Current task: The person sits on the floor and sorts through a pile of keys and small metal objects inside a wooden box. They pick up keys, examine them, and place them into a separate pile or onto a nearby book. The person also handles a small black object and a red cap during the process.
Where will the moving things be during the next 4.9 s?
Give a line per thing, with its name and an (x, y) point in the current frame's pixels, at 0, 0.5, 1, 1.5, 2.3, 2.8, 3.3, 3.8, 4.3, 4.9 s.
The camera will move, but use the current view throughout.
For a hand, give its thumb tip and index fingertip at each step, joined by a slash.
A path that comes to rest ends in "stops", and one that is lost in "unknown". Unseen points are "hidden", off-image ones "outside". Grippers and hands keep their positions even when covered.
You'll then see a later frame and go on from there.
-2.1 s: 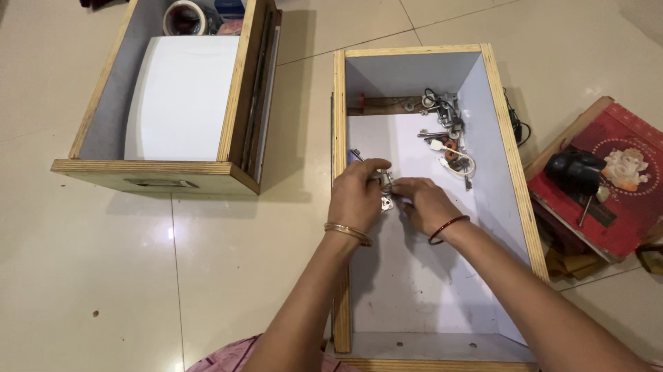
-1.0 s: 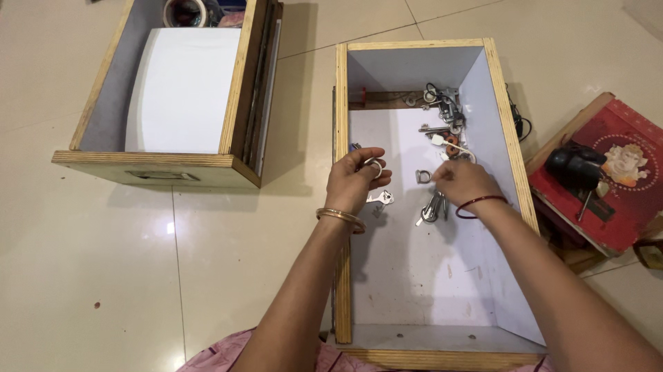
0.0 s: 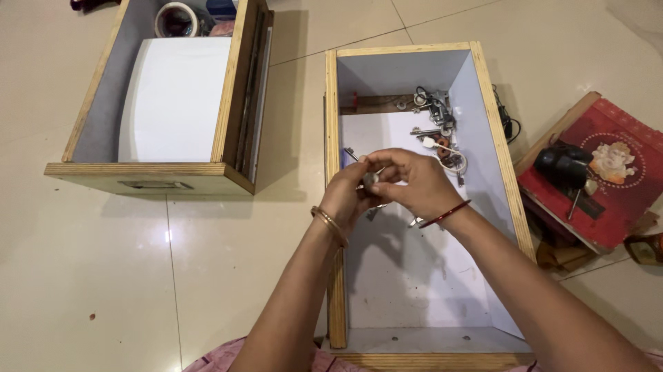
metal rings: (370, 181) (341, 164) hidden hidden hidden (382, 170) (441, 195) (455, 203) (425, 221) (360, 172)
black cord: (424, 97) (424, 97) (420, 93) (400, 120) (407, 158) (411, 186) stops
left hand: (363, 159)/(380, 165) (355, 159)/(359, 147) (349, 153)/(355, 141) (348, 152)/(355, 142) (351, 153)/(358, 144) (349, 140)/(389, 144) (390, 160)/(448, 159) (388, 166)/(419, 162) (397, 186)/(431, 190) (361, 147)/(364, 143)
right hand: (378, 188)/(370, 164) (418, 194)/(421, 180) (416, 152)/(426, 92) (414, 152)/(404, 124) (402, 169)/(389, 160) (436, 173)/(427, 165) (495, 179)/(453, 185) (481, 172)/(448, 180) (457, 191)/(411, 193) (580, 123)/(531, 130)

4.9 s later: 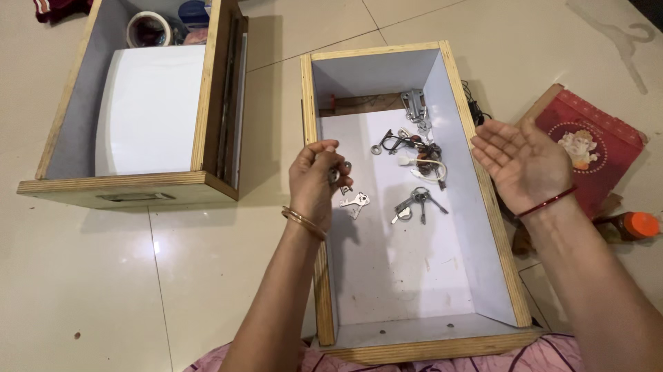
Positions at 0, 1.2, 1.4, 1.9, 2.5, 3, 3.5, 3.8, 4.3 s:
metal door latch: (414, 105) (377, 156) (378, 154) (379, 146) (320, 164) (323, 164) (335, 166) (323, 162) (322, 163)
rectangular metal loop: hidden (378, 141) (383, 148) (383, 148) (383, 148) (378, 157) (333, 140) hidden hidden
black cord: (394, 142) (394, 142) (394, 142) (394, 142) (394, 142) (394, 142) (394, 142) (394, 142) (385, 189)
right hand: (532, 118)/(490, 126) (386, 172)/(378, 153) (393, 157)/(393, 142) (394, 153)/(387, 141) (390, 156)/(400, 133) (380, 161)/(392, 157) (347, 134)/(339, 134) (393, 142)/(391, 131) (413, 176)/(406, 169)

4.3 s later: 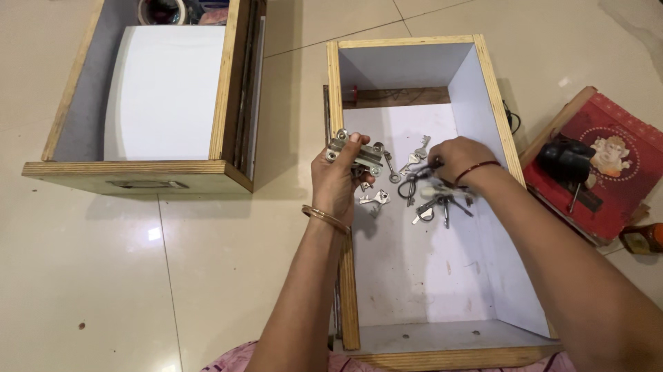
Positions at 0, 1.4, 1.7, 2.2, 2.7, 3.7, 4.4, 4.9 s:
short white cable: (443, 191) (443, 191) (443, 191) (443, 191) (443, 191) (449, 198) (535, 100) (513, 125)
bunch of long keys: hidden (436, 171) (436, 171) (428, 177) (450, 149) (396, 218) stops
right hand: (440, 172)/(432, 164) (525, 121)/(528, 108) (496, 126)/(493, 113) (451, 175)/(446, 172) (468, 119)/(446, 124) (448, 187)/(441, 185) (546, 103)/(545, 93) (450, 172)/(443, 162)

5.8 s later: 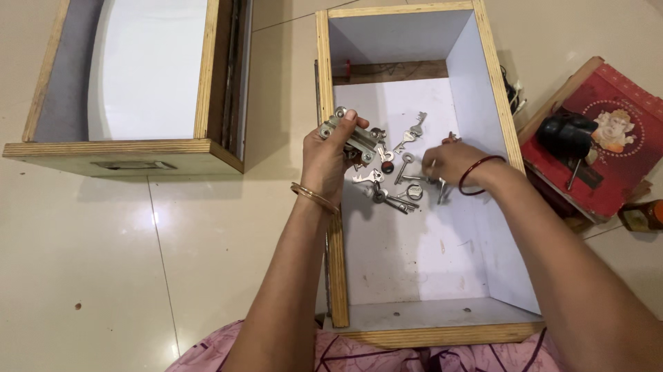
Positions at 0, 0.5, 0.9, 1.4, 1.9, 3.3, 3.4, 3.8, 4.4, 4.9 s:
metal door latch: (349, 134) (320, 133) (306, 130) (313, 135) (298, 154) (280, 199) stops
left hand: (354, 112)/(363, 126) (327, 104)/(334, 125) (311, 99)/(322, 121) (317, 97)/(328, 127) (298, 111)/(311, 144) (237, 145)/(277, 170) (250, 139)/(273, 158) (286, 228)/(283, 227) (305, 230)/(305, 215) (303, 181)/(305, 179)
right hand: (428, 174)/(428, 170) (428, 196)/(418, 195) (419, 170)/(423, 167) (425, 121)/(414, 127) (372, 132)/(356, 139) (306, 163)/(287, 172) (298, 158)/(279, 165) (318, 223)/(305, 217) (322, 228)/(308, 219) (350, 212)/(338, 205)

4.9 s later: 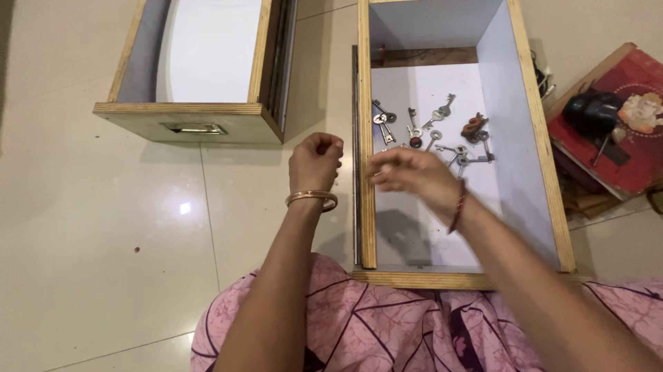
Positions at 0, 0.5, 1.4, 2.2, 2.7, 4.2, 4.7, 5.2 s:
small container with red cap: (378, 55) (378, 55) (378, 55) (380, 68) (483, 139) (333, 123) (307, 131) (308, 133)
left hand: (338, 145)/(339, 146) (391, 157)/(351, 112) (376, 143)/(350, 110) (371, 145)/(357, 125) (382, 145)/(362, 102) (335, 132)/(330, 115) (308, 144)/(308, 126) (329, 119)/(310, 90)
right hand: (381, 169)/(370, 165) (478, 178)/(478, 161) (400, 113)/(407, 78) (386, 78)/(393, 58) (502, 137)/(482, 138) (452, 160)/(454, 133) (447, 162)/(448, 138) (451, 160)/(449, 139)

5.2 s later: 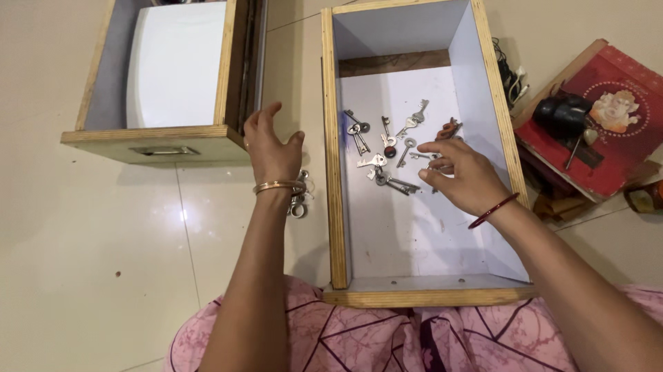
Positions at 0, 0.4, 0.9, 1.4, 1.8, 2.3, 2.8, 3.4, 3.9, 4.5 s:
small round black and red object: (390, 152) (390, 152) (390, 152) (390, 152) (387, 152) (392, 157) (397, 163) (380, 163) hidden hidden
keys with brown cord: (449, 130) (449, 130) (449, 130) (449, 130) (449, 130) (449, 130) (449, 130) (449, 130) (449, 130) (431, 148)
left hand: (299, 137)/(277, 109) (336, 170)/(305, 134) (352, 165)/(316, 121) (346, 168)/(316, 123) (345, 169)/(317, 124) (347, 169)/(317, 123) (343, 152)/(320, 116) (369, 155)/(370, 143) (365, 148)/(362, 140) (339, 135)/(338, 126)
right hand: (421, 174)/(420, 152) (419, 182)/(416, 159) (424, 188)/(425, 164) (440, 183)/(458, 149) (407, 183)/(388, 151) (398, 168)/(395, 167) (396, 154)/(395, 137) (392, 144)/(385, 142) (461, 119)/(458, 102) (449, 139)/(434, 127)

